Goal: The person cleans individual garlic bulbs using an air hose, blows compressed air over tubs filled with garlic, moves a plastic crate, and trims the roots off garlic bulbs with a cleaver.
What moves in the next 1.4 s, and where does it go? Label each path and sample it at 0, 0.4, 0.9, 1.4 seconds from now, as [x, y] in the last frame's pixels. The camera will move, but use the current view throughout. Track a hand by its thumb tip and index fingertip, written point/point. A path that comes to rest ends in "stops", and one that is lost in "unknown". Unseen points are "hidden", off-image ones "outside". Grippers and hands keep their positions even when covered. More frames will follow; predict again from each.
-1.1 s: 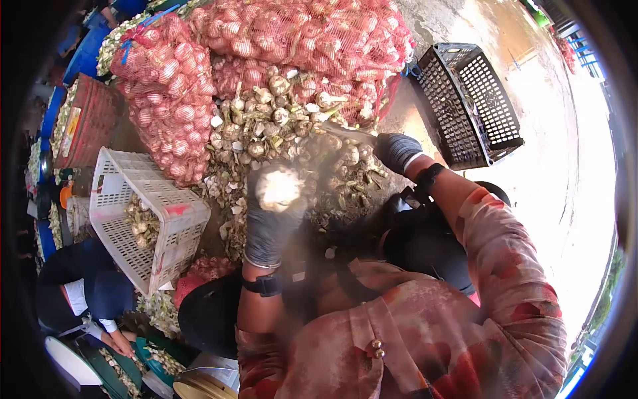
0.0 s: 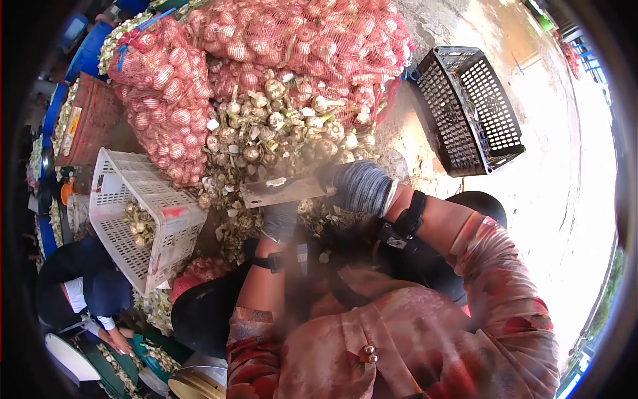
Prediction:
metal cleaver: [284, 191] [311, 152] [312, 135] [286, 204]
garlic bulb: [278, 177] [302, 185] [291, 176] [290, 178]
left hand: [302, 188]/[302, 177] [317, 198]/[302, 171] [301, 177]/[293, 154] [302, 192]/[296, 175]
right hand: [332, 196]/[327, 183] [312, 180]/[320, 173] [324, 175]/[329, 178] [342, 202]/[335, 192]

